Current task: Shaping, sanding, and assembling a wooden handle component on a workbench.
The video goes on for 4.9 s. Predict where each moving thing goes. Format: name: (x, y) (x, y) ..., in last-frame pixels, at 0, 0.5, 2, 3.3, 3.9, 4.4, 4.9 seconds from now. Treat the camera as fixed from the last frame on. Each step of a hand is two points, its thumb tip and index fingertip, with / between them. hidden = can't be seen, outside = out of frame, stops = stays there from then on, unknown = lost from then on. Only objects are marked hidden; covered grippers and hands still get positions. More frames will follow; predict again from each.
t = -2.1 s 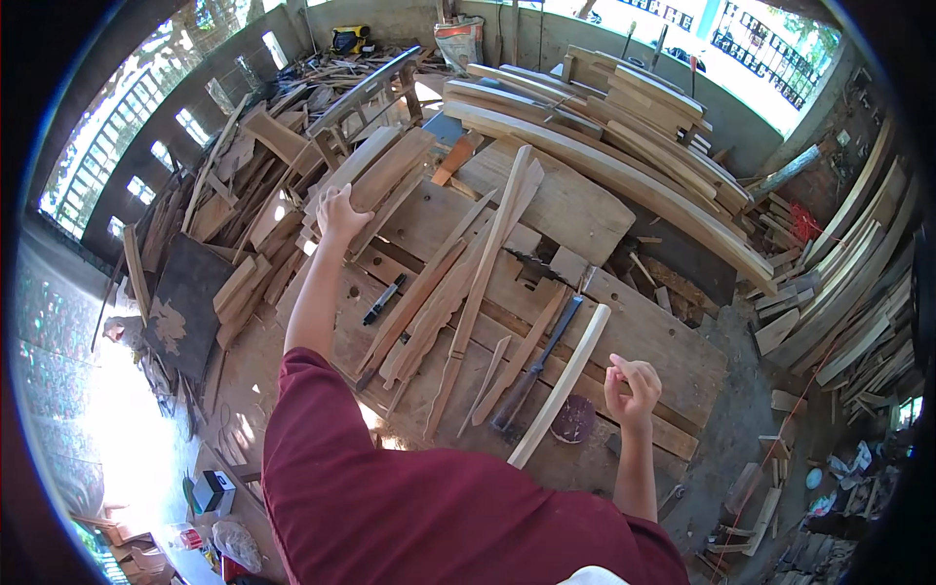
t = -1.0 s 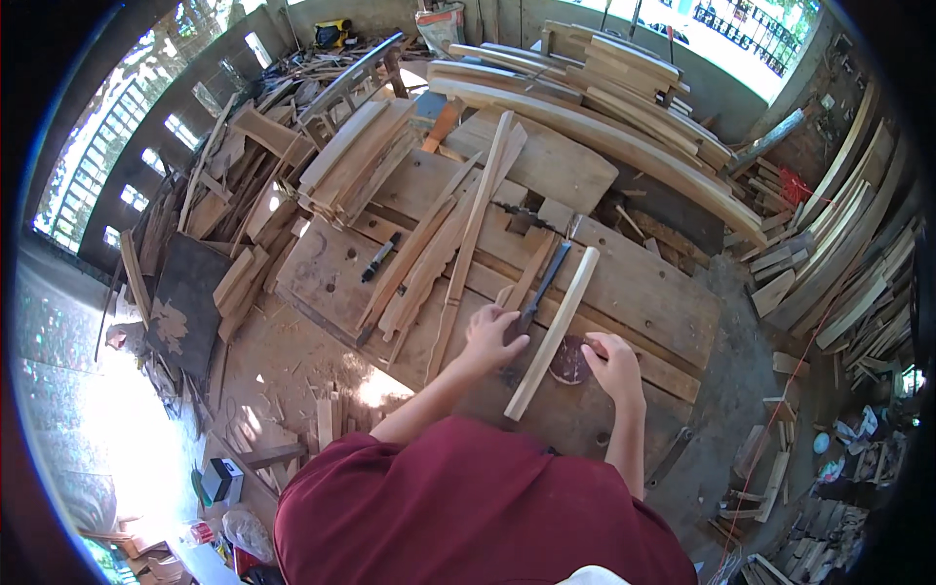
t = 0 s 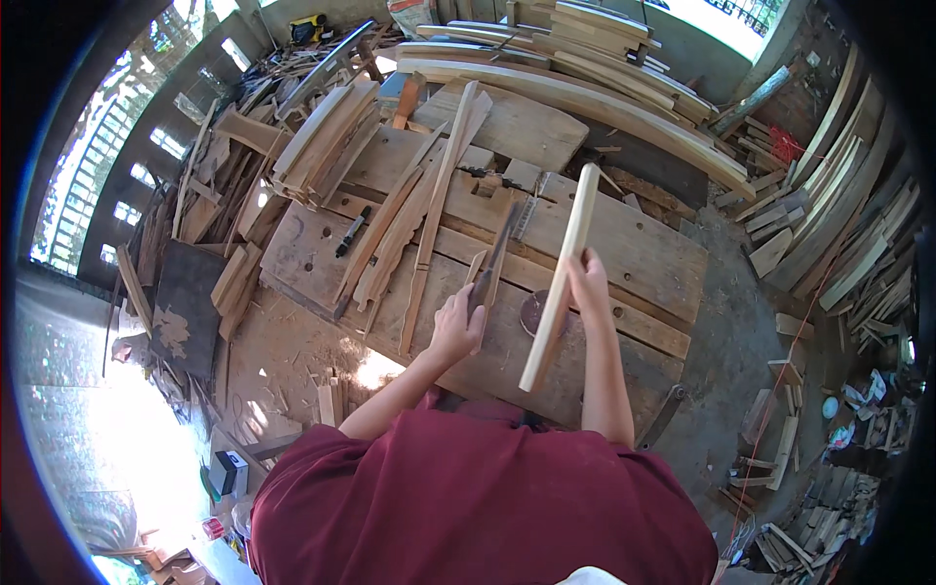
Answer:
pale wooden handle with a bored end: (563, 278) (603, 235) (566, 332) (539, 271) (521, 262) stops
dark-handled metal chisel: (490, 266) (467, 242) (441, 269) stops
thin tapered wooden stick: (472, 273) (472, 273) (472, 273) (419, 172) (480, 52) (483, 58) (540, 81)
left hand: (480, 309)/(470, 284) (465, 282)/(463, 265) (553, 329)/(550, 307) (424, 187)/(437, 196) (510, 26)/(526, 52) (503, 21)/(523, 53) (570, 61)/(573, 88)
right hand: (563, 257)/(568, 257) (604, 195)/(603, 197) (553, 304)/(558, 330) (510, 222)/(528, 256) (488, 214)/(505, 243) (486, 212)/(504, 241) (480, 211)/(499, 241)

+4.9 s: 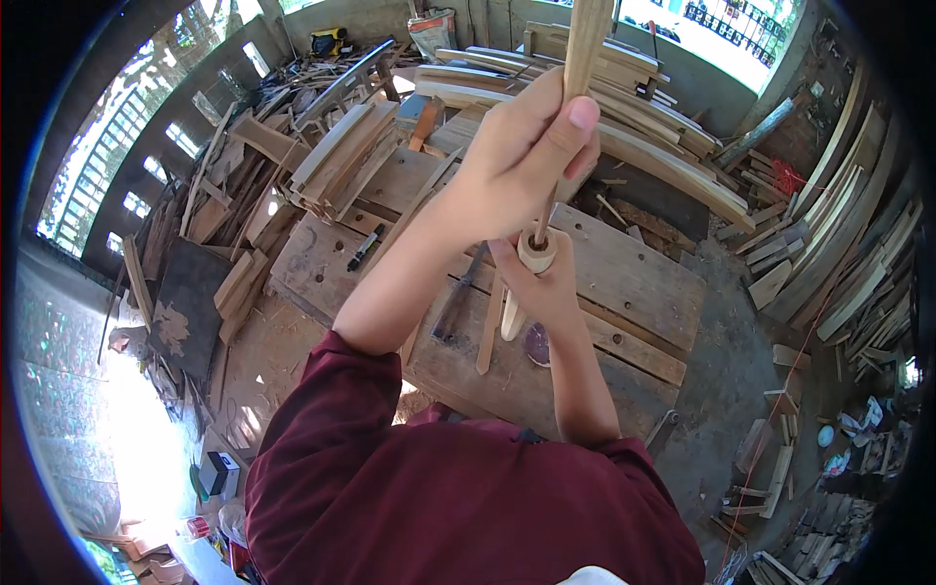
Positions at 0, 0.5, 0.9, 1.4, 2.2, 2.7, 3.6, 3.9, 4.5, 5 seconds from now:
pale wooden handle with a bored end: (525, 284) (516, 286) (517, 293) (516, 287) (515, 289) (509, 286) (514, 300) (544, 270) (504, 305) (484, 335)
thin tapered wooden stick: (565, 129) (528, 103) (554, 145) (540, 125) (534, 125) (531, 125) (544, 153) (613, 117) (614, 184) (559, 233)
left hand: (589, 108)/(588, 130) (441, 10)/(515, 105) (523, 78)/(548, 184) outside/(563, 140) (562, 28)/(586, 131) (499, 44)/(527, 158) (472, 66)/(546, 182) (482, 173)/(530, 161) (497, 342)/(495, 316) (486, 357)/(479, 332)
right hand: (494, 237)/(510, 265) (480, 245)/(499, 269) (485, 253)/(495, 264) (476, 255)/(498, 277) (486, 242)/(498, 264) (472, 266)/(488, 274) (475, 273)/(490, 279) (512, 261)/(518, 269) (545, 322)/(532, 303) (571, 330)/(559, 327)

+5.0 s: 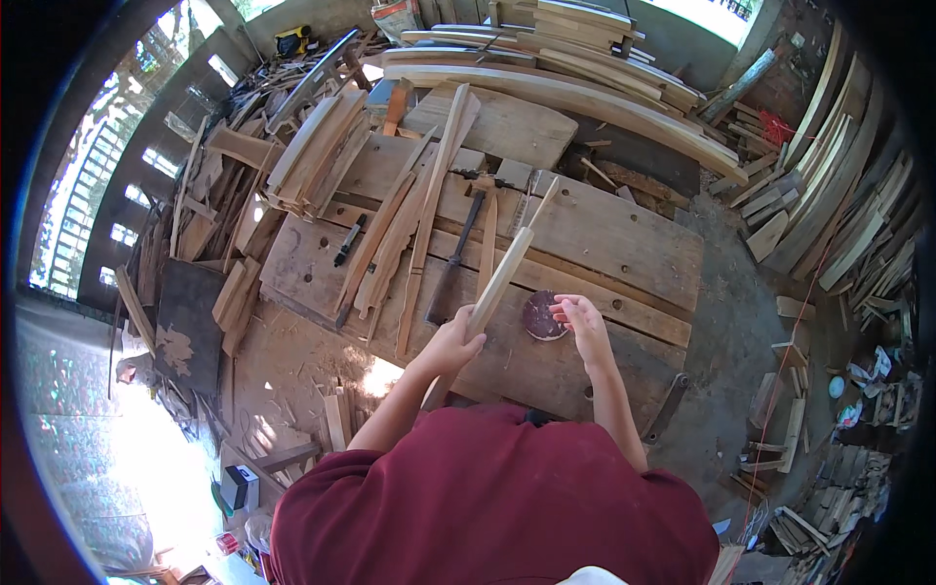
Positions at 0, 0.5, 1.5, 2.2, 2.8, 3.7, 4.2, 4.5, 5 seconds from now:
pale wooden handle with a bored end: (480, 314) (490, 307) (511, 313) (558, 330) (546, 373) (479, 276) (499, 326) (502, 332) (517, 336)
thin tapered wooden stick: (544, 202) (554, 206) (646, 228) (730, 218) (732, 314) (712, 276) (709, 288) (698, 295) (712, 291)
left hand: (484, 337)/(475, 312) (493, 335)/(480, 319) (481, 340)/(477, 323) (512, 366)/(508, 346) (483, 408)/(497, 388) (461, 334)/(451, 323) (468, 339)/(460, 331) (466, 340)/(460, 330) (485, 347)/(482, 339)
right hand: (567, 300)/(555, 298) (556, 309)/(545, 306) (643, 255)/(613, 237) (749, 217)/(724, 228) (796, 277)/(762, 304) (801, 272)/(765, 283) (815, 276)/(773, 293) (816, 273)/(769, 296) (841, 259)/(792, 290)

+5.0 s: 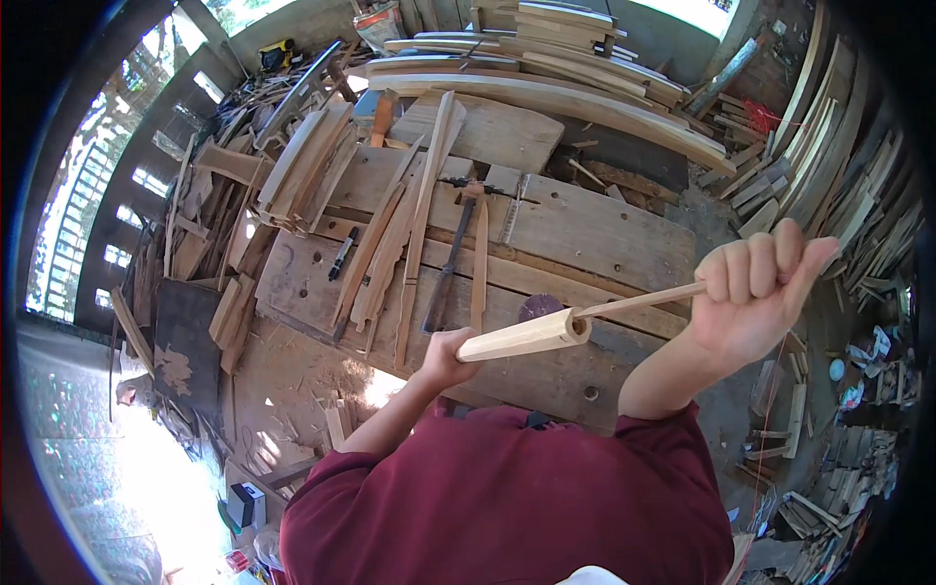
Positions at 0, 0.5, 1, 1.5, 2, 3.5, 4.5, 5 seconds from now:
pale wooden handle with a bored end: (515, 341) (553, 327) (554, 312) (555, 320) (554, 313) (527, 312) (510, 268) (528, 348)
thin tapered wooden stick: (705, 287) (739, 269) (737, 209) (714, 190) (665, 183) (690, 230) (662, 204) (712, 311)
left hand: (483, 353)/(480, 346) (535, 351)/(536, 346) (541, 338)/(534, 339) (538, 348)/(536, 342) (540, 341)/(529, 344) (512, 352)/(507, 346) (528, 291)/(520, 271) (530, 387)/(527, 372)
right hand: (831, 246)/(784, 280) (900, 224)/(837, 275) (838, 111)/(805, 189) (771, 55)/(750, 161) (689, 116)/(671, 213) (775, 190)/(708, 249) (707, 139)/(666, 215) (802, 310)/(703, 326)

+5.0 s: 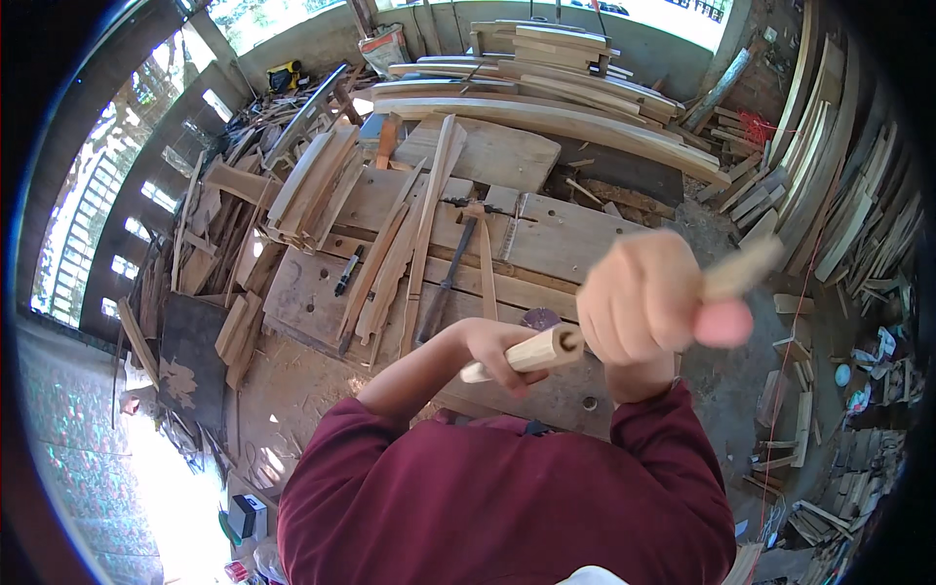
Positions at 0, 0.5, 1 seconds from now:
pale wooden handle with a bored end: (524, 355) (513, 287) (543, 330)
thin tapered wooden stick: (680, 295) (657, 228) (648, 194)
left hand: (526, 393)/(523, 379) (527, 290)/(522, 282) (564, 353)/(555, 336)
right hand: (764, 282)/(676, 313) (699, 169)/(659, 240) (657, 116)/(661, 197)

